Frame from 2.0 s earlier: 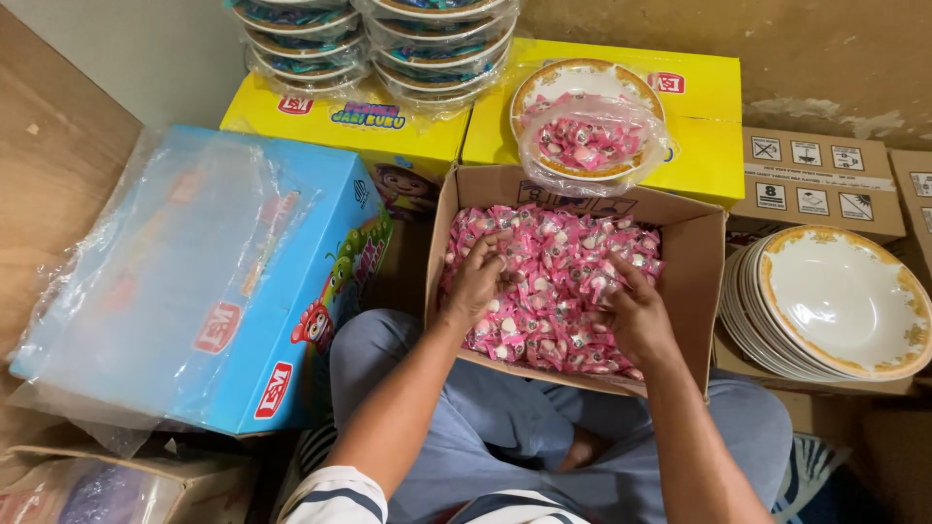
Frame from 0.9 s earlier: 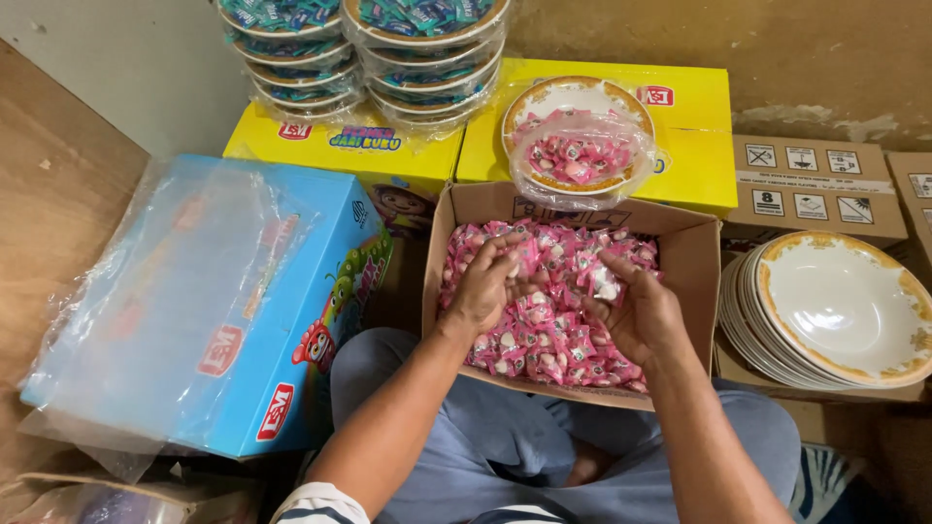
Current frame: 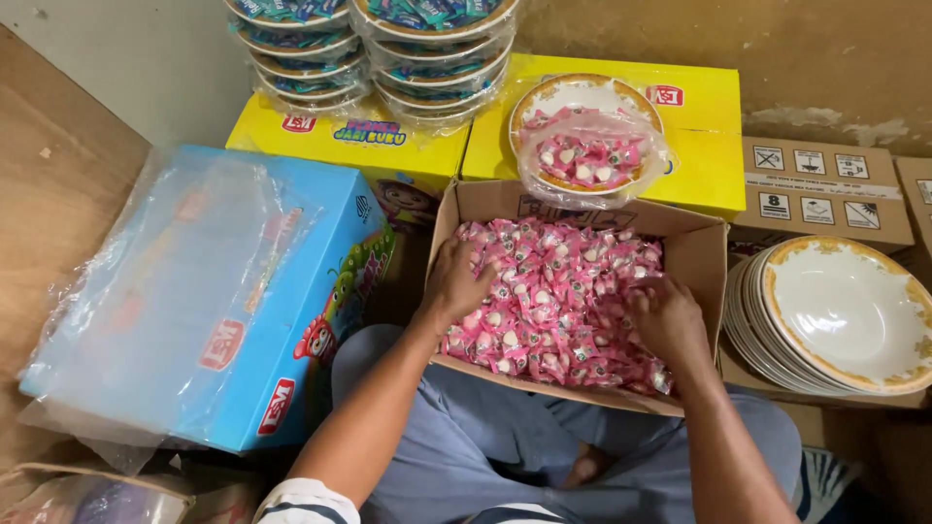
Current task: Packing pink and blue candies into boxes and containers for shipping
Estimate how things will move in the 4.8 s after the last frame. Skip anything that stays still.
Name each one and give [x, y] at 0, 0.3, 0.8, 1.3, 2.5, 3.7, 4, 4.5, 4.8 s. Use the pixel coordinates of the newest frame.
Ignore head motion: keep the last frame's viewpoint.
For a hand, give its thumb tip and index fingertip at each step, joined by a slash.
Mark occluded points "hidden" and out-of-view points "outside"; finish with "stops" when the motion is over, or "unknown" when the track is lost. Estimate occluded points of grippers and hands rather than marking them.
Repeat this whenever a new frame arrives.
handful of pink candies: hidden hidden [615, 306] [618, 308] [611, 317] [620, 165] hidden hidden hidden
left hand: [504, 266]/[484, 250] [543, 324]/[538, 285] [516, 285]/[527, 270] [508, 275]/[507, 247] [500, 286]/[496, 284] [574, 129]/[577, 132] [534, 256]/[532, 243] [517, 289]/[518, 281] [499, 276]/[495, 270]
right hand: [634, 297]/[638, 281] [576, 332]/[584, 297] [611, 302]/[608, 293] [631, 288]/[617, 287] [670, 291]/[613, 282] [690, 139]/[642, 145] [589, 274]/[589, 263] [596, 304]/[593, 297] [632, 284]/[621, 278]

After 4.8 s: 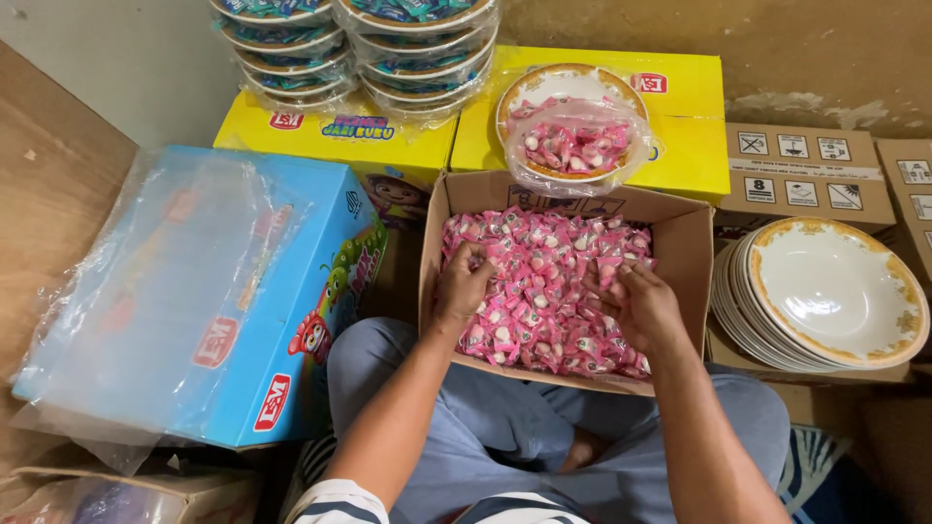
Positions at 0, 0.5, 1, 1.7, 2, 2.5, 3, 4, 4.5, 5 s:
handful of pink candies: [486, 259] [485, 259] [492, 262] [483, 270] [480, 277] [502, 268] [567, 127] hidden hidden hidden
handful of pink candies: [612, 278] [615, 285] [626, 307] [635, 301] [630, 296] [612, 291] [598, 132] hidden hidden hidden
left hand: [493, 263]/[489, 257] [487, 258]/[486, 235] [504, 270]/[498, 257] [488, 261]/[485, 261] [465, 243]/[481, 258] [501, 274]/[503, 241] [570, 145]/[561, 112] [507, 154]/[516, 140] [511, 291]/[507, 256] [512, 284]/[518, 266]
right hand: [625, 267]/[614, 261] [643, 256]/[620, 268] [614, 319]/[619, 309] [635, 288]/[639, 292] [672, 264]/[632, 271] [612, 299]/[611, 286] [600, 157]/[594, 123] [550, 187]/[555, 178] [583, 315]/[587, 277] [606, 298]/[602, 286]

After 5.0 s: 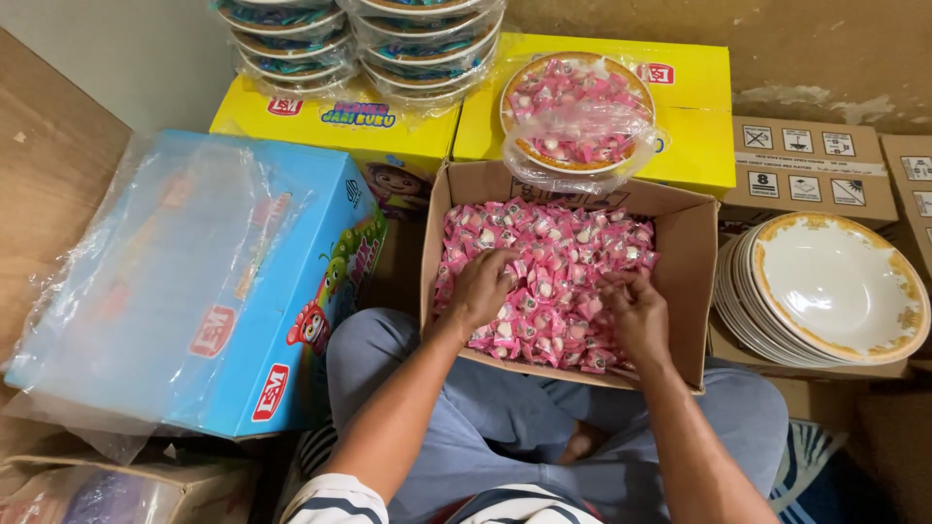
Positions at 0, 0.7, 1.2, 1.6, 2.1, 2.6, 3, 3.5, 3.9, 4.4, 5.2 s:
handful of pink candies: hidden [632, 295] [617, 300] [622, 309] [625, 307] [626, 306] [625, 302] [599, 191] [596, 140] hidden hidden
left hand: [511, 279]/[518, 261] [488, 245]/[488, 245] [512, 289]/[510, 289] [509, 300]/[520, 283] [486, 255]/[491, 250] [484, 256]/[498, 247] [505, 269]/[504, 265] [536, 128]/[547, 147] [530, 81]/[539, 90] [508, 212]/[507, 203] [492, 235]/[498, 224]
right hand: [605, 295]/[601, 284] [656, 272]/[628, 265] [595, 297]/[602, 293] [668, 276]/[633, 279] [685, 272]/[629, 274] [688, 278]/[635, 274] [638, 279]/[628, 284] [617, 161]/[608, 179] [657, 70]/[633, 103] [610, 245]/[611, 236] [609, 285]/[617, 255]

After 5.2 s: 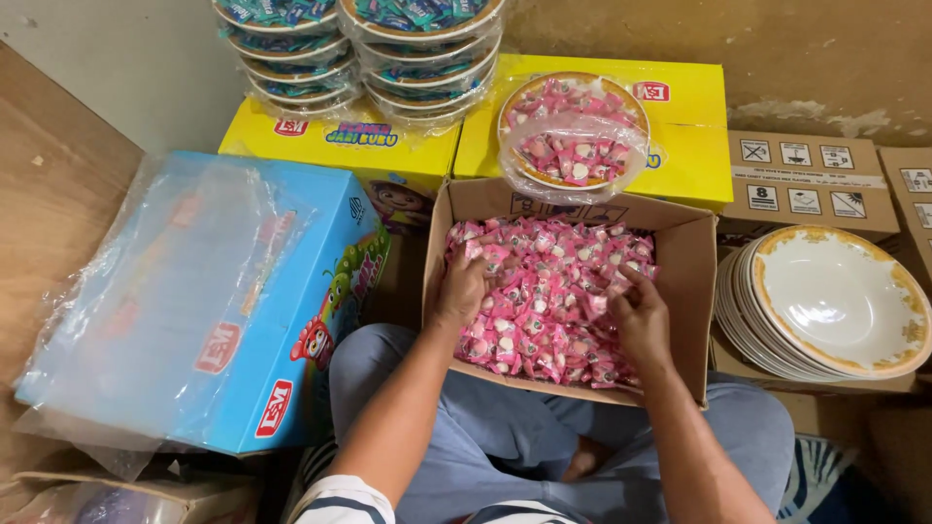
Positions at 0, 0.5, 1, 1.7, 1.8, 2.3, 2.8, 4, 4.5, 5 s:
handful of pink candies: [617, 285] [622, 290] [623, 293] [632, 302] [635, 302] [612, 307] [643, 298] hidden hidden hidden
handful of pink candies: [479, 258] [493, 264] [505, 278] [499, 270] [499, 269] [492, 266] [489, 272] hidden hidden hidden
left hand: [492, 250]/[497, 239] [481, 258]/[493, 238] [514, 281]/[512, 268] [507, 279]/[501, 276] [506, 278]/[499, 275] [491, 262]/[496, 241] [477, 258]/[485, 254] [502, 137]/[503, 136] [479, 176]/[500, 176] [511, 313]/[517, 306]
right hand: [609, 298]/[617, 268] [629, 295]/[641, 267] [652, 290]/[638, 269] [678, 282]/[638, 274] [661, 284]/[634, 278] [596, 315]/[602, 297] [634, 295]/[627, 293] [550, 184]/[541, 176] [552, 205]/[549, 189] [582, 329]/[581, 315]

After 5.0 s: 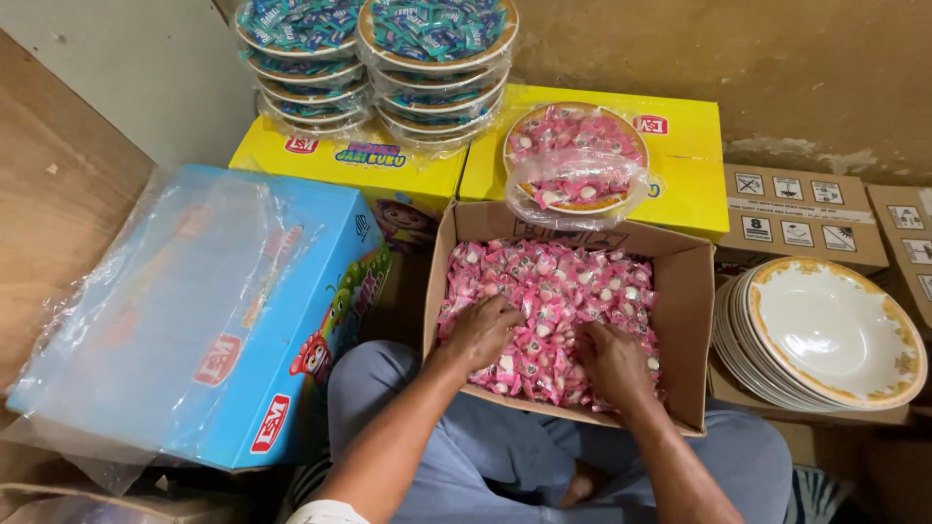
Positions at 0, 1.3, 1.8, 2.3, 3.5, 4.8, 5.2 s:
handful of pink candies: hidden hidden hidden hidden hidden [502, 285] [483, 277]
left hand: [510, 330]/[517, 323] [493, 276]/[501, 272] [488, 276]/[499, 270] [507, 285]/[504, 270] [521, 320]/[509, 269] [488, 279]/[500, 255] [494, 276]/[490, 259]
right hand: [581, 348]/[580, 333] [649, 310]/[627, 304] [610, 329]/[620, 309] [641, 308]/[635, 295] [579, 331]/[592, 296] [669, 306]/[616, 295] [680, 308]/[621, 296]

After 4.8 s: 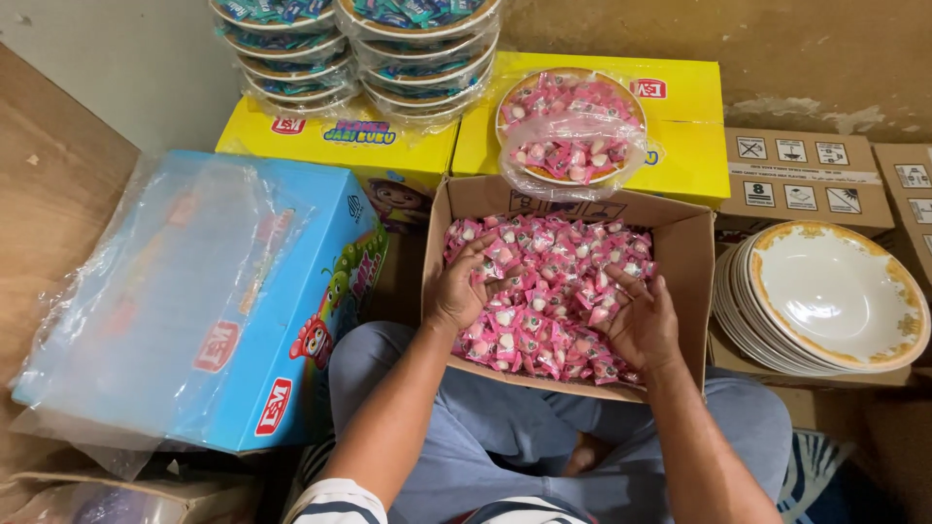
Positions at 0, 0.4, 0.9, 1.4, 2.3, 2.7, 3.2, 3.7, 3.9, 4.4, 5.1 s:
handful of pink candies: [495, 262] [476, 255] [488, 276] [491, 266] [523, 211] [553, 138] hidden hidden hidden hidden hidden
handful of pink candies: [604, 298] [616, 305] [606, 307] [616, 296] [603, 232] [580, 144] hidden hidden hidden hidden hidden
left hand: [481, 256]/[492, 233] [487, 254]/[483, 237] [499, 283]/[495, 283] [499, 267]/[501, 265] [520, 216]/[512, 194] [567, 135]/[553, 131] [498, 158]/[486, 144] [501, 172]/[506, 165] [496, 170]/[499, 168] [491, 185]/[496, 175] [500, 295]/[506, 287]
right hand: [661, 277]/[609, 269] [673, 278]/[614, 270] [657, 277]/[618, 267] [618, 281]/[625, 278] [604, 253]/[620, 223] [585, 159]/[578, 136] [538, 200]/[531, 181] [542, 175]/[545, 162] [542, 188]/[542, 177] [577, 218]/[573, 216] [599, 288]/[598, 279]

